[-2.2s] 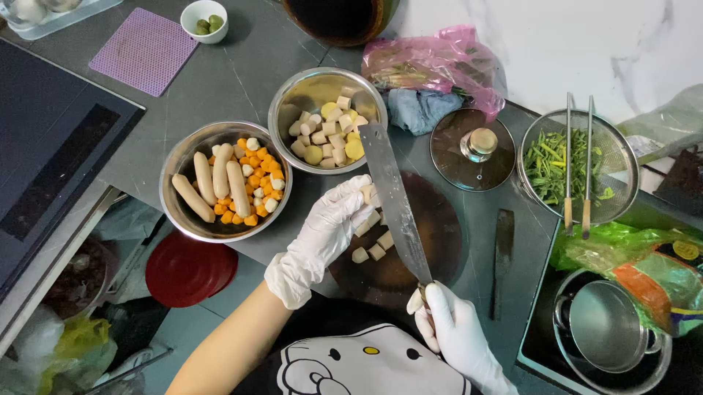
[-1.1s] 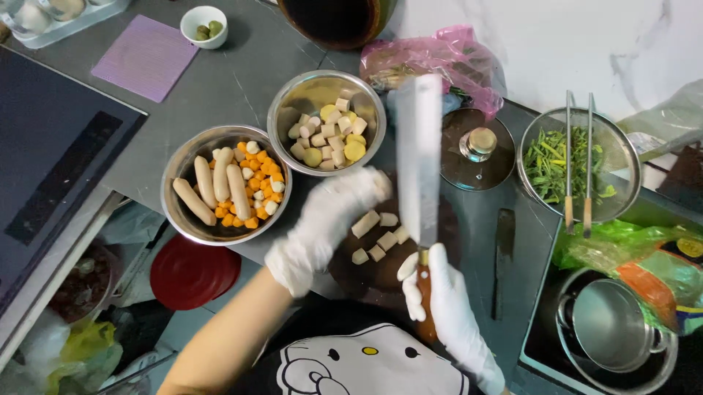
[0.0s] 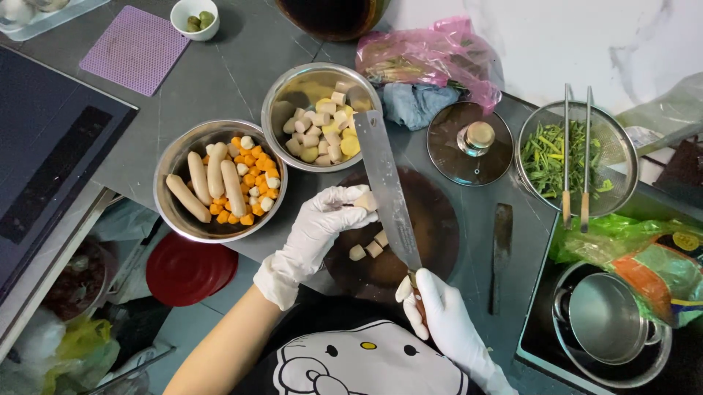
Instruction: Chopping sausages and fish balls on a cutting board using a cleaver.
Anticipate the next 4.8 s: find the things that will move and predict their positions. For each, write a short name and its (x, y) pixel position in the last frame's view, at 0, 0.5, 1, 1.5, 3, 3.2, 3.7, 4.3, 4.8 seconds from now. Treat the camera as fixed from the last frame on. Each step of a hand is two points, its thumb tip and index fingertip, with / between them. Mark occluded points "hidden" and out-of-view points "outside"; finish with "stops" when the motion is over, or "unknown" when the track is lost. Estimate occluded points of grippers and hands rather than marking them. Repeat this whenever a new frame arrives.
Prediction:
cleaver with wooden handle: (388, 197) (396, 189) (407, 180) (431, 163) (401, 190) (417, 174) (434, 180) (398, 196) (406, 177)
short pale sausage piece: (366, 202) (374, 202) (394, 220) (384, 204) (387, 205) (390, 197) hidden hidden hidden
longer pale sausage piece: (364, 220) (364, 220) (364, 220) (364, 220) (364, 220) (364, 220) (364, 220) (372, 200) (379, 205)
left hand: (358, 214)/(363, 193) (363, 203)/(375, 186) (382, 219)/(387, 209) (367, 210)/(377, 192) (377, 211)/(387, 198) (377, 204)/(386, 190) (360, 205)/(360, 189) (365, 210)/(372, 186) (372, 212)/(379, 195)
right hand: (422, 269)/(403, 298) (419, 265)/(401, 290) (422, 255)/(396, 282) (445, 248)/(415, 272) (422, 264)/(401, 294) (435, 248)/(401, 276) (447, 249)/(416, 275) (421, 270)/(404, 293) (416, 259)/(397, 279)

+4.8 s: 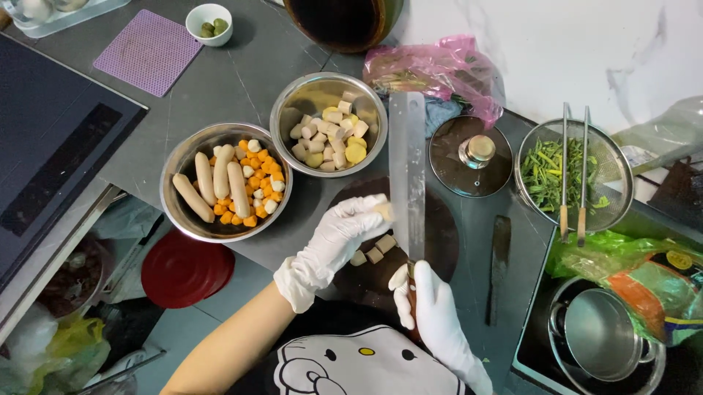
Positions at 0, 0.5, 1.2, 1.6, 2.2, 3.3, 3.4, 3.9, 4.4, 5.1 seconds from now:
cleaver with wooden handle: (409, 187) (401, 190) (399, 197) (400, 198) (398, 194) (436, 192) (436, 195) (422, 200) (417, 200) (419, 193)
longer pale sausage piece: (382, 212) (385, 213) (371, 184) (371, 189) (376, 194) (339, 155) stops
short pale sausage piece: (384, 223) (384, 223) (384, 223) (384, 223) hidden hidden hidden (394, 193) (395, 207) (400, 212)
left hand: (375, 219)/(381, 203) (377, 219)/(384, 204) (358, 192)/(365, 170) (361, 200)/(367, 177) (366, 200)/(376, 179) (397, 209)/(400, 208) (400, 216)/(402, 217) (378, 197)/(389, 181) (385, 212)/(397, 194) (391, 217)/(404, 203)
right hand: (416, 266)/(397, 286) (417, 264)/(390, 291) (419, 274)/(399, 296) (417, 275)/(395, 299) (414, 267)/(391, 294) (447, 258)/(417, 283) (447, 261)/(418, 285) (431, 275)/(411, 292) (421, 280)/(405, 296) (429, 266)/(399, 293)

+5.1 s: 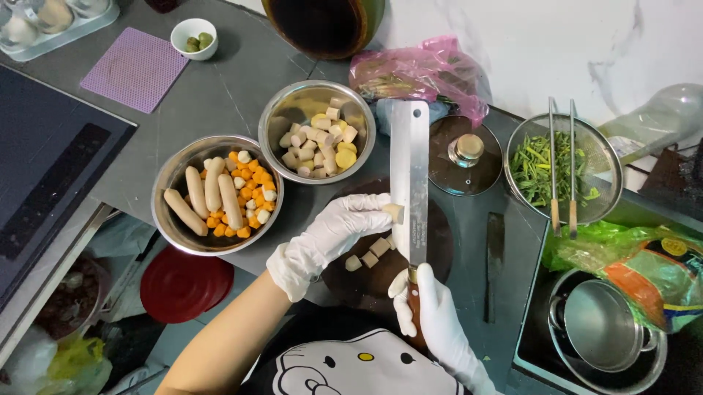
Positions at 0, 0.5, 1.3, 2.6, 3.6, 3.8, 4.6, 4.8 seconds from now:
cleaver with wooden handle: (411, 193) (424, 185) (405, 198) (405, 194) (458, 182) (455, 190) (410, 205) (420, 196)
short pale sausage piece: (392, 213) (382, 193) (377, 185) (385, 199) hidden hidden hidden hidden
short pale sausage piece: (379, 247) (379, 247) (379, 247) (379, 247) (379, 247) (382, 241) (384, 199) (392, 210)
left hand: (384, 219)/(397, 203) (364, 197)/(369, 185) (361, 187)/(369, 173) (378, 206)/(386, 187) (357, 191)/(355, 175) (395, 242)/(374, 232) (371, 205)/(378, 189) (379, 217)/(388, 200)
right hand: (424, 265)/(396, 293) (437, 266)/(408, 289) (424, 284)/(402, 304) (424, 270)/(402, 297) (461, 250)/(425, 273) (460, 257)/(426, 281) (430, 278)/(404, 302) (432, 269)/(406, 296)

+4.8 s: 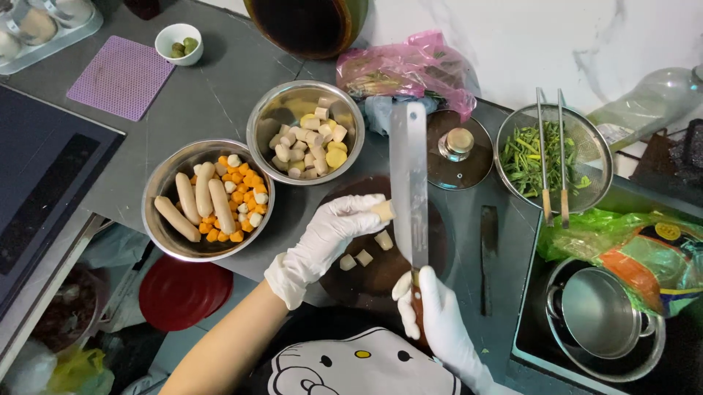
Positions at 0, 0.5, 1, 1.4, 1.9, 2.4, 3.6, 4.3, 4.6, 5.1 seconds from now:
cleaver with wooden handle: (410, 195) (419, 181) (405, 193) (397, 196) (394, 197) (393, 197) (400, 174) (391, 199) (392, 203) (393, 211)
short pale sausage piece: (382, 211) (354, 202) (364, 200) (362, 196) (370, 203) (373, 192) (377, 197) (365, 184) stops
left hand: (370, 218)/(379, 201) (371, 216)/(383, 190) (369, 213)/(366, 189) (371, 216)/(370, 175) (375, 220)/(375, 187) (359, 197)/(369, 178) (366, 200)/(372, 184) (350, 188)/(356, 171) (349, 183)/(355, 160) (349, 181)/(359, 161)
right hand: (424, 269)/(399, 296) (429, 259)/(401, 281) (423, 266)/(397, 289) (417, 271)/(395, 293) (417, 274)/(394, 294) (412, 273)/(393, 294) (423, 248)/(391, 277) (415, 273)/(396, 298) (415, 279)/(399, 301) (417, 285)/(400, 306)

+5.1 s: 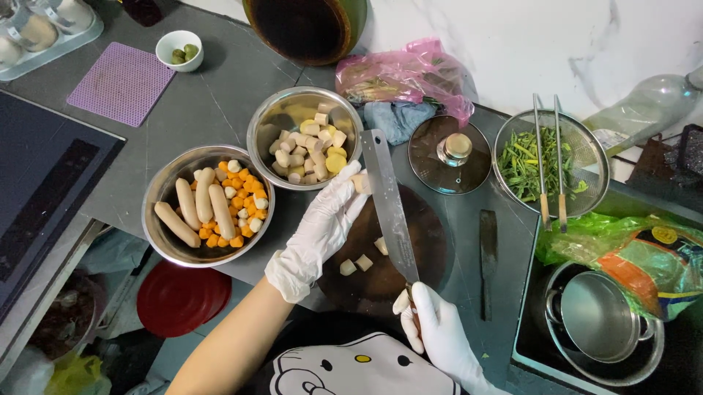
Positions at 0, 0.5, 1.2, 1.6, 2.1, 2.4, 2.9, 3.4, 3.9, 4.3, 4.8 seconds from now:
cleaver with wooden handle: (391, 214) (404, 192) (459, 170) (431, 197) (375, 211) (378, 210) (382, 200) (391, 196) (394, 190) (408, 196) (393, 209)
short pale sausage piece: (362, 183) (385, 207) hidden hidden hidden hidden hidden hidden hidden hidden hidden
short pale sausage piece: (347, 267) (347, 267) (347, 267) (351, 268) (351, 223) (354, 208) (360, 213) (377, 222) (375, 221) (374, 210) (368, 198)
left hand: (348, 185)/(357, 165) (374, 212)/(384, 192) (345, 173)/(349, 166) (351, 283)/(344, 253) (349, 234)/(354, 214) (351, 220)/(357, 199) (360, 226)/(368, 197) (371, 235)/(373, 220) (366, 225)/(379, 204) (358, 215)/(368, 196) (358, 204)/(366, 186)
right hand: (416, 288)/(399, 309) (417, 265)/(396, 292) (462, 244)/(419, 268) (444, 260)/(415, 286) (407, 278)/(390, 303) (406, 280)/(389, 304) (407, 274)/(385, 301) (413, 269)/(388, 297) (420, 267)/(394, 291) (427, 276)/(406, 296) (418, 284)/(401, 304)

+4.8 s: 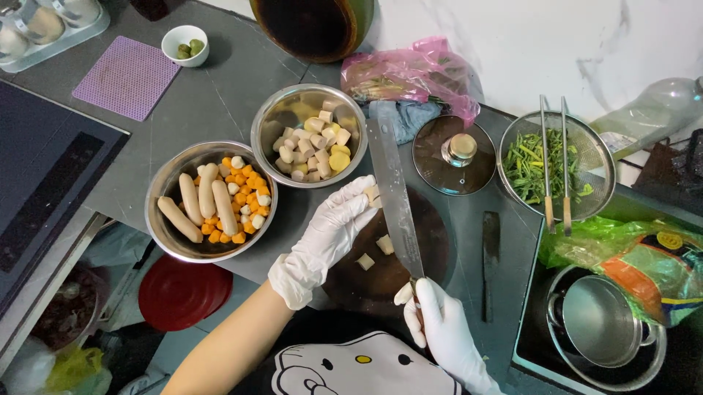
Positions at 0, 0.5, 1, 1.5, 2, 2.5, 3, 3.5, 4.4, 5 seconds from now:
cleaver with wooden handle: (397, 206) (391, 196) (411, 186) (427, 188) (405, 201) (392, 205) (399, 203) (394, 202) (404, 195) (394, 206)
short pale sausage piece: (365, 261) (365, 261) (365, 261) (365, 261) (364, 218) (368, 203) (376, 212) (372, 203) (375, 193) (371, 192)
left hand: (361, 200)/(370, 183) (363, 206)/(369, 187) (374, 205)/(381, 197) (374, 252)/(364, 233) (364, 235)/(367, 212) (359, 211)/(366, 192) (363, 211)/(376, 198) (362, 202)/(372, 187) (358, 201)/(367, 181) (361, 195)/(371, 177)
right hand: (421, 282)/(402, 302) (413, 270)/(395, 297) (430, 250)/(396, 279) (443, 248)/(415, 276) (430, 266)/(406, 291) (422, 278)/(400, 300) (417, 279)/(397, 301) (415, 273)/(390, 301) (420, 272)/(399, 293) (415, 283)/(398, 301)

